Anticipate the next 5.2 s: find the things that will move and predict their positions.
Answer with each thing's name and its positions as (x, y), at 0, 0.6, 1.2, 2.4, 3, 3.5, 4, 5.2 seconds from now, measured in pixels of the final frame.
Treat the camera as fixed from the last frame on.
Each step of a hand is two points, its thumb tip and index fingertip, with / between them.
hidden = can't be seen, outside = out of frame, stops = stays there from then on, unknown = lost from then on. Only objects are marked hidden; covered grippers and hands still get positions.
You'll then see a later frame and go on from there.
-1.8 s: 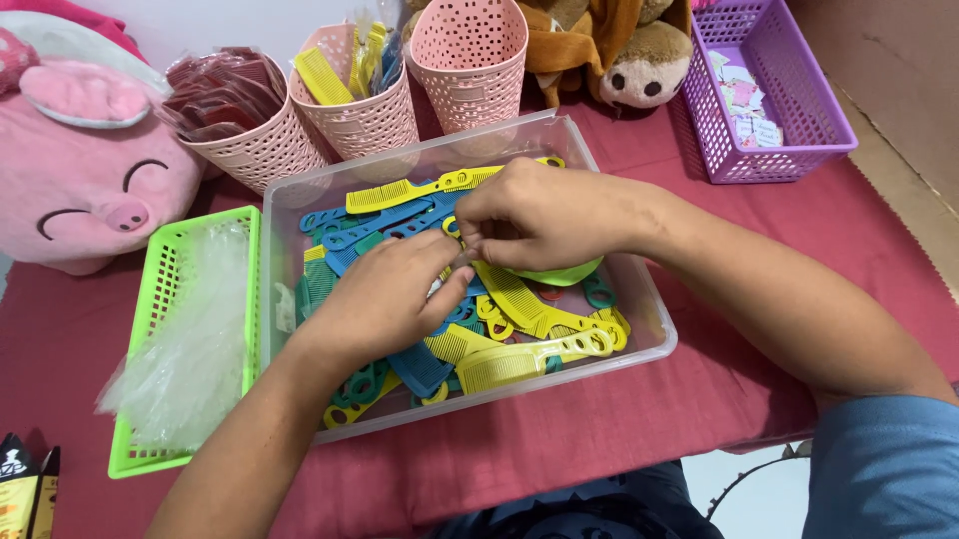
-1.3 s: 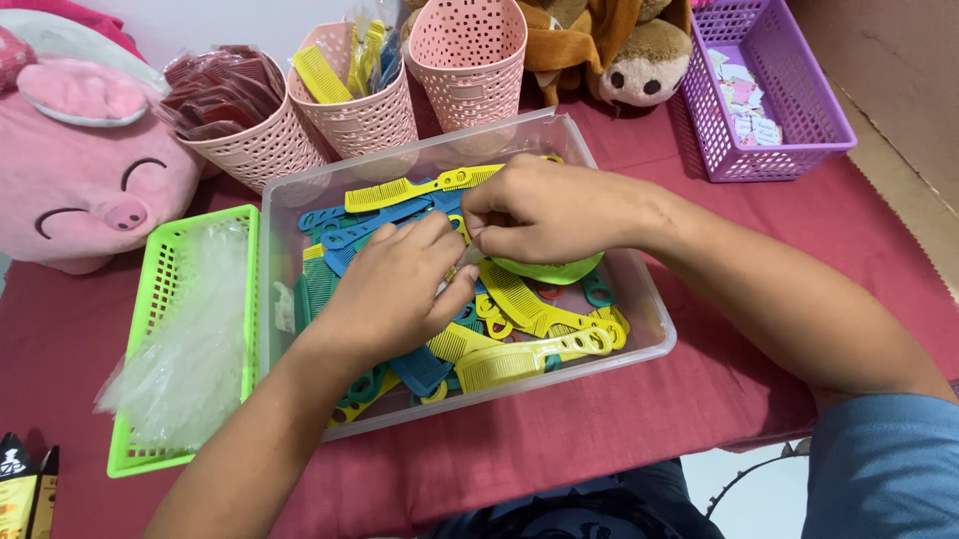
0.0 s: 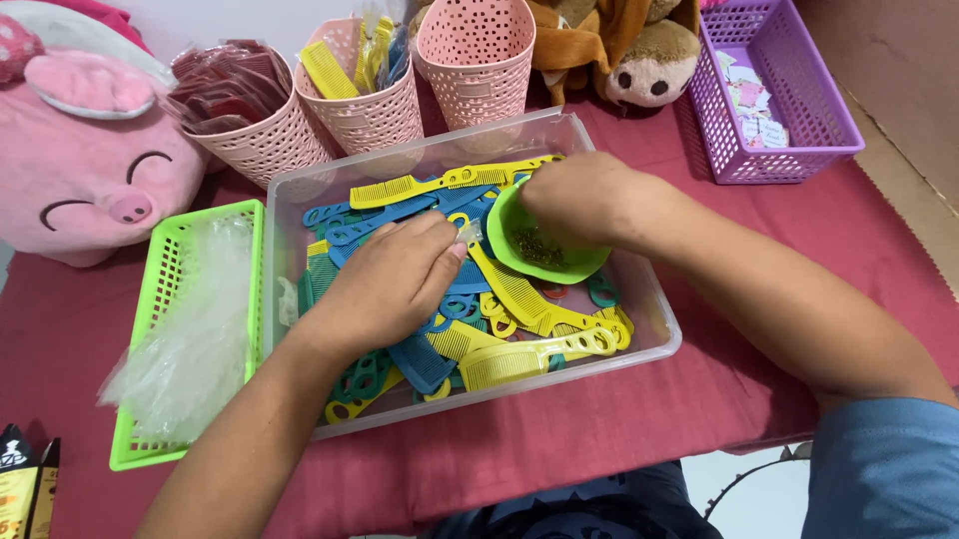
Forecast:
yellow comb in clear sleeve with label: (458, 240) (457, 234) (450, 221) (394, 230) (387, 230) (390, 231) (402, 234) (408, 192)
left hand: (458, 248)/(452, 266) (454, 241)/(447, 265) (450, 232)/(442, 252) (434, 203)/(438, 210) (430, 199)/(431, 218) (429, 205)/(431, 218) (435, 219)/(433, 220) (412, 210)/(415, 235)
right hand: (552, 221)/(558, 214) (545, 233)/(543, 221) (489, 240)/(499, 229) (441, 206)/(439, 195) (444, 207)/(441, 195) (447, 210)/(451, 220) (448, 216)/(454, 220) (442, 217)/(451, 224)

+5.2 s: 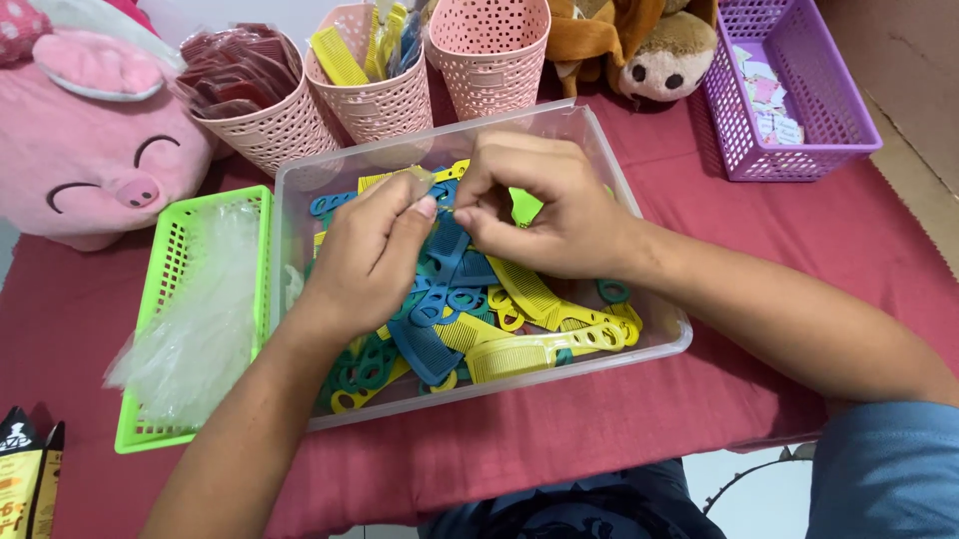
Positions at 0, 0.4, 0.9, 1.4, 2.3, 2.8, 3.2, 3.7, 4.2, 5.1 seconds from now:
yellow comb in clear sleeve with label: (418, 183) (428, 242) (426, 245) (417, 243) (409, 226) (420, 239) (418, 243) (409, 235) (414, 233) (403, 248)
gold twist tie: (447, 208) (447, 199) (448, 188) (448, 178) hidden hidden hidden hidden (431, 213) hidden
left hand: (422, 201)/(424, 227) (456, 244)/(438, 159) (462, 237)/(453, 174) (416, 183)/(407, 160) (449, 196)/(444, 182) (429, 184)/(436, 196) (432, 187)/(438, 197) (450, 212)/(446, 181) (436, 225)/(439, 208) (441, 238)/(435, 251)
right hand: (452, 209)/(461, 216) (452, 207)/(469, 212) (452, 206)/(456, 210) (450, 180)/(452, 185) (447, 197)/(452, 200) (444, 197)/(447, 129) (448, 200)/(459, 198) (457, 200)/(465, 203) (446, 214)/(454, 213) (452, 226)/(455, 214)

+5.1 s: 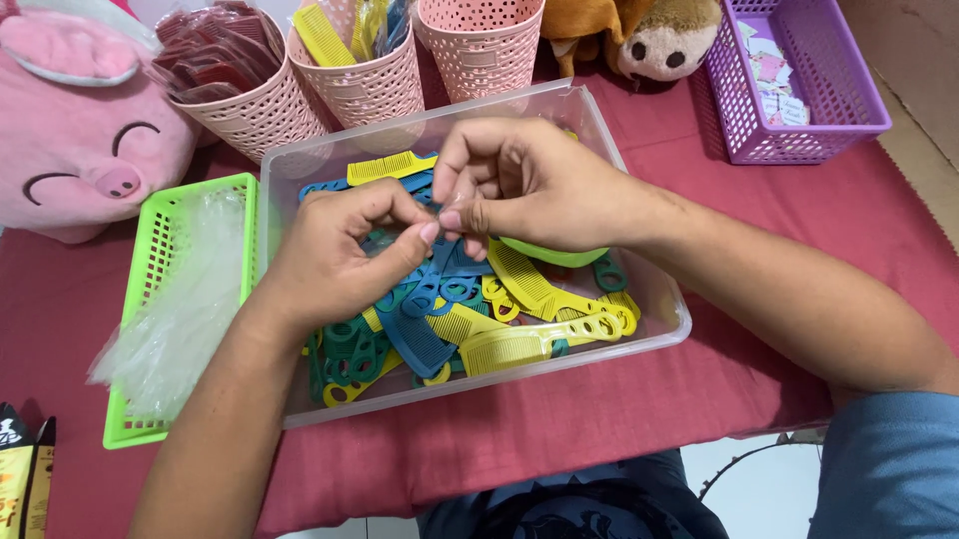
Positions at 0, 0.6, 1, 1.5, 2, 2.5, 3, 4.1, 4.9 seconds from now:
yellow comb in clear sleeve with label: (390, 240) (394, 245) (388, 242) (383, 244) (397, 252) (402, 243) (399, 243) (409, 236) (403, 234)
left hand: (430, 229)/(424, 242) (441, 236)/(436, 227) (438, 237)/(430, 252) (439, 242)/(428, 260) (446, 248)/(434, 244) (442, 230)/(428, 224) (448, 239)/(439, 225) (448, 236)/(435, 197) (440, 238)/(433, 182)
right hand: (440, 216)/(443, 203) (445, 195)/(437, 205) (443, 248)/(450, 224) (436, 240)/(458, 239) (447, 224)/(448, 236) (452, 217)/(454, 224) (447, 211)/(452, 214) (452, 211)/(451, 211) (441, 221)/(452, 224)

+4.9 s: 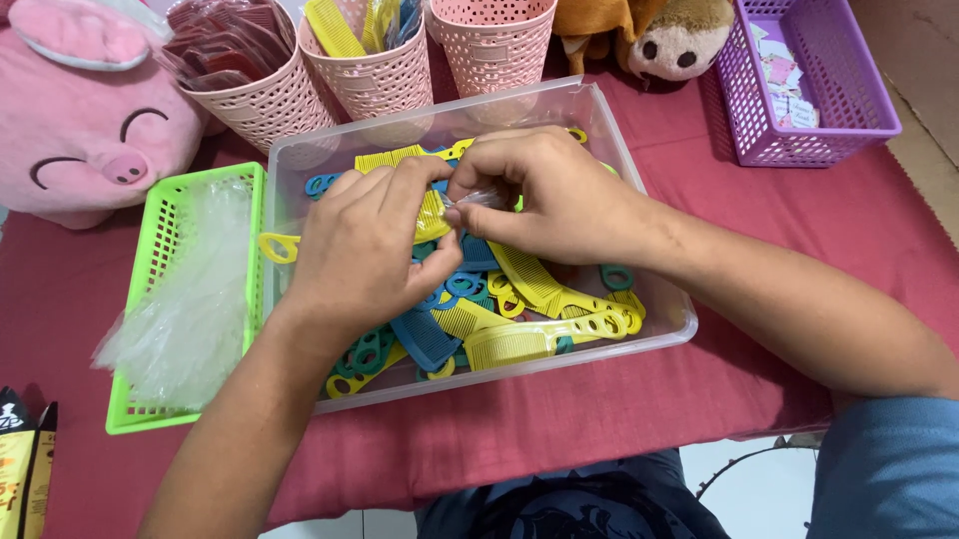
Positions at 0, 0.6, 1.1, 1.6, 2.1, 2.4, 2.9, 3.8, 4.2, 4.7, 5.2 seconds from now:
yellow comb in clear sleeve with label: (412, 225) (411, 235) (418, 234) (419, 234) (421, 230) (425, 227) (420, 233) (433, 206) stops
gold twist tie: hidden hidden hidden hidden (456, 221) (456, 206) hidden hidden (435, 196) (433, 192) (465, 169)
left hand: (448, 231)/(444, 173) (455, 241)/(431, 225) (447, 229)/(427, 219) (448, 235)/(433, 238) (449, 234)/(440, 190) (451, 220)/(456, 190) (455, 215)/(459, 207) (437, 208)/(438, 203) (435, 212)/(405, 170) (433, 195)/(414, 200) (435, 218)/(441, 204)
right hand: (451, 213)/(462, 216) (462, 228)/(461, 237) (468, 222)/(451, 215) (477, 220)/(457, 231) (464, 212)/(474, 226) (458, 190)/(466, 217) (460, 192)/(469, 222) (443, 208)/(441, 227) (440, 208)/(451, 221) (440, 204)/(442, 221) (446, 219)/(450, 236)

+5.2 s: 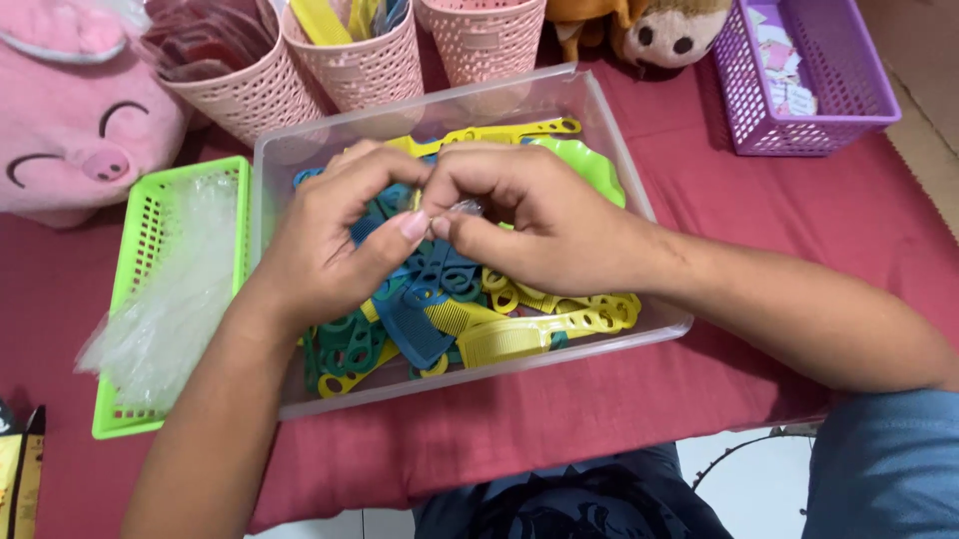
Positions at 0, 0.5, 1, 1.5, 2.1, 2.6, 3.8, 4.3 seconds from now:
yellow comb in clear sleeve with label: (417, 199) (418, 184) (436, 162) (449, 150) outside (321, 8) (357, 8) (357, 8)
gold twist tie: (455, 165) (486, 144) hidden hidden hidden hidden hidden hidden
yellow plastic comb: (507, 251) (507, 251) (507, 251) (507, 251) (507, 251) (507, 251) (483, 257) (460, 217)
left hand: (423, 216)/(431, 202) (428, 206)/(415, 172) (416, 211)/(420, 155) (437, 219)/(423, 199) (436, 237)/(406, 231) (433, 240)/(399, 246) (433, 244)/(410, 240) (446, 238)/(445, 229)
right hand: (434, 217)/(439, 235) (515, 142)/(502, 137) (515, 107)/(494, 112) (482, 92)/(482, 81) outside (337, 37)/(355, 20) (538, 303)/(464, 248) (501, 201)/(461, 187)

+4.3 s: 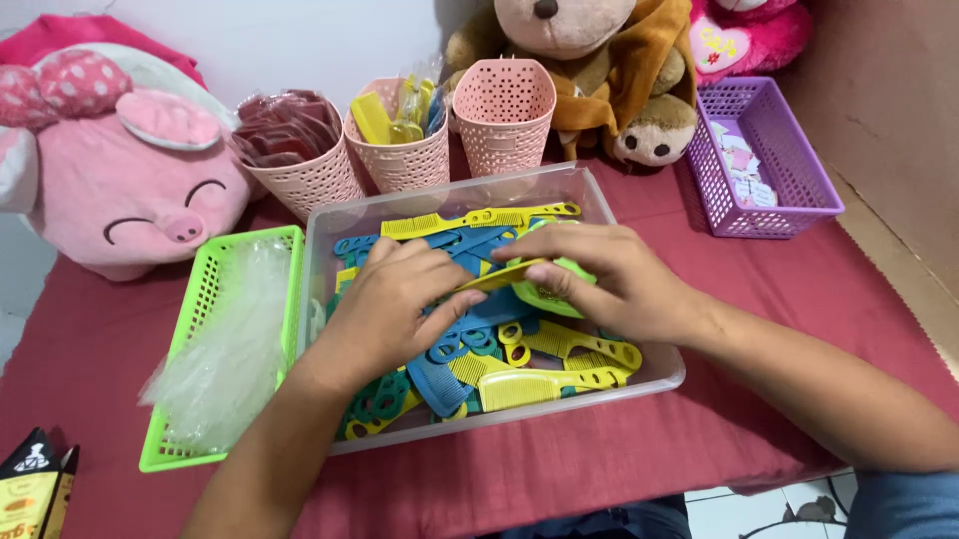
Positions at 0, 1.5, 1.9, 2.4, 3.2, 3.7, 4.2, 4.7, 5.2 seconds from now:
yellow plastic comb: (491, 279) (447, 259) (444, 256) (481, 274) (522, 250) (591, 241) (571, 245) (578, 237) (512, 247)
empty clear plastic sleeve: hidden hidden hidden hidden hidden hidden hidden (168, 284) (242, 235)
left hand: (476, 297)/(474, 290) (441, 276)/(436, 269) (443, 272)/(446, 256) (461, 292)/(475, 275) (180, 335)/(189, 309) (143, 381)/(146, 392) (154, 345)/(155, 357) (127, 337)/(130, 320) (228, 263)/(216, 243)
right hand: (527, 267)/(496, 255) (545, 263)/(551, 256) (519, 285)/(533, 283) (513, 292)/(515, 294) (554, 244)/(556, 248) (617, 223)/(612, 216) (609, 233)/(612, 238) (614, 229)/(623, 231) (547, 239)/(553, 242)

